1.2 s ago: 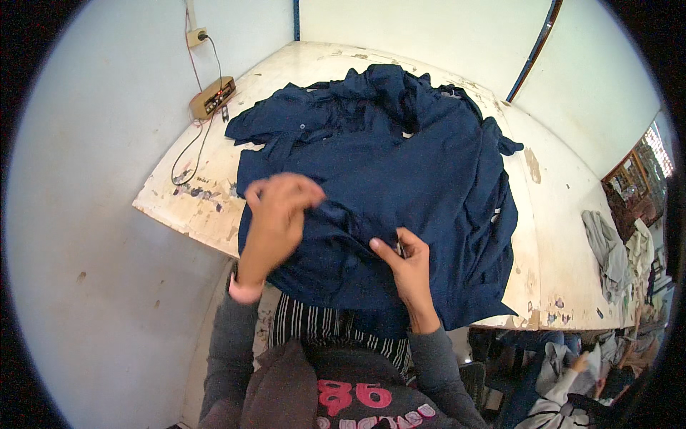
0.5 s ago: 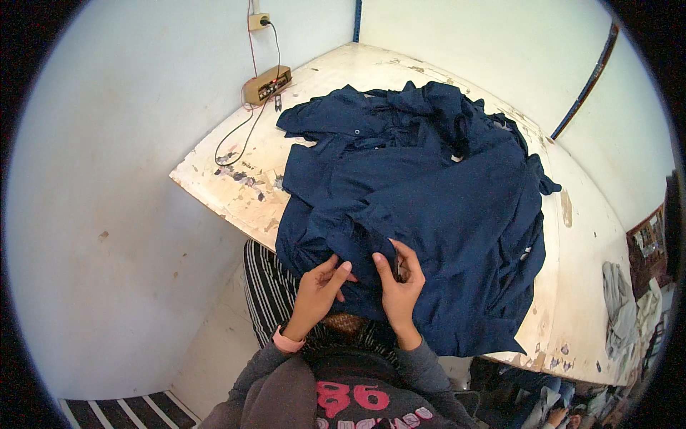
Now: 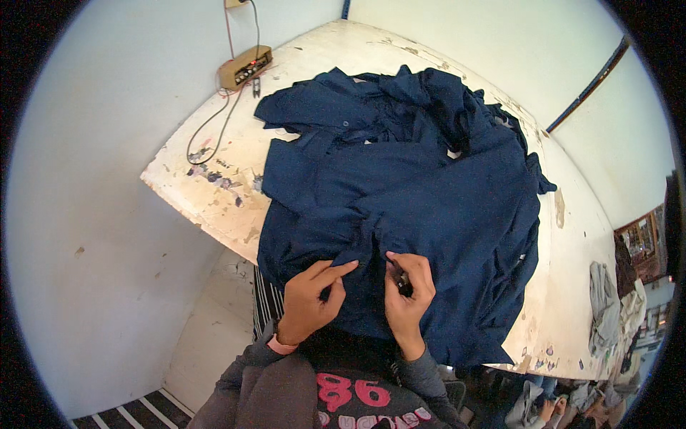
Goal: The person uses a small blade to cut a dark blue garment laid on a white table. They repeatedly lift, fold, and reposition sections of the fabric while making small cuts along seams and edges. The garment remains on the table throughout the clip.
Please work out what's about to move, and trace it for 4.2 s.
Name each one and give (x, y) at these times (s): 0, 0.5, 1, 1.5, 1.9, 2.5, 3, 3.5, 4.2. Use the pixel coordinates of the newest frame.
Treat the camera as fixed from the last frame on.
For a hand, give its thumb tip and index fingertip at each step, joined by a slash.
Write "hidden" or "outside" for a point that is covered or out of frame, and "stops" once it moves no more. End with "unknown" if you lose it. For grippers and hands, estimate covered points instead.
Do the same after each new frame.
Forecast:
dark blue shirt: (405, 249) (406, 245) (405, 248) (409, 241) (408, 241) (411, 239) (414, 242) (390, 252) (361, 232)
black thread snips: (400, 279) (367, 288) (361, 301) (391, 262) (395, 255) (395, 264) (409, 269) (477, 290) (426, 318)
left hand: (341, 279)/(351, 259) (356, 282)/(348, 268) (351, 286)/(341, 268) (346, 279)/(370, 243) (360, 274)/(362, 262) (359, 264)/(361, 256) (338, 241)/(331, 233) (294, 235)/(295, 221) (315, 278)/(289, 208)
right hand: (383, 271)/(391, 252) (376, 289)/(369, 265) (367, 299)/(357, 274) (379, 264)/(374, 248) (376, 250)/(382, 238) (383, 260)/(393, 254) (393, 259)/(403, 253) (462, 274)/(468, 275) (407, 323)/(413, 307)

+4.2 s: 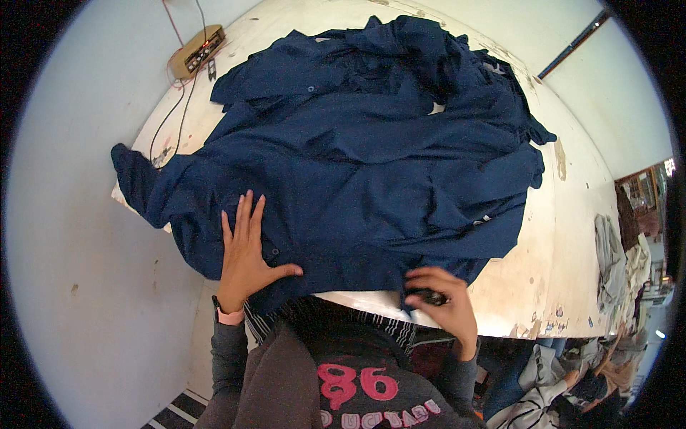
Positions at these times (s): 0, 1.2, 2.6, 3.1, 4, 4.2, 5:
black thread snips: (427, 296) (387, 311) (390, 122) (395, 265) (425, 257) (389, 258) (325, 292)
left hand: (302, 266)/(260, 196) (251, 137)/(258, 135) (302, 236)/(279, 174) (269, 208)/(260, 172) (266, 209)/(304, 185) (300, 239)/(316, 207) (312, 255)/(297, 237)
right hand: (407, 304)/(411, 285) (374, 324)/(384, 309) (353, 137)/(325, 76) (383, 266)/(381, 241) (388, 259)/(395, 228) (367, 253)/(368, 234) (316, 303)/(316, 280)

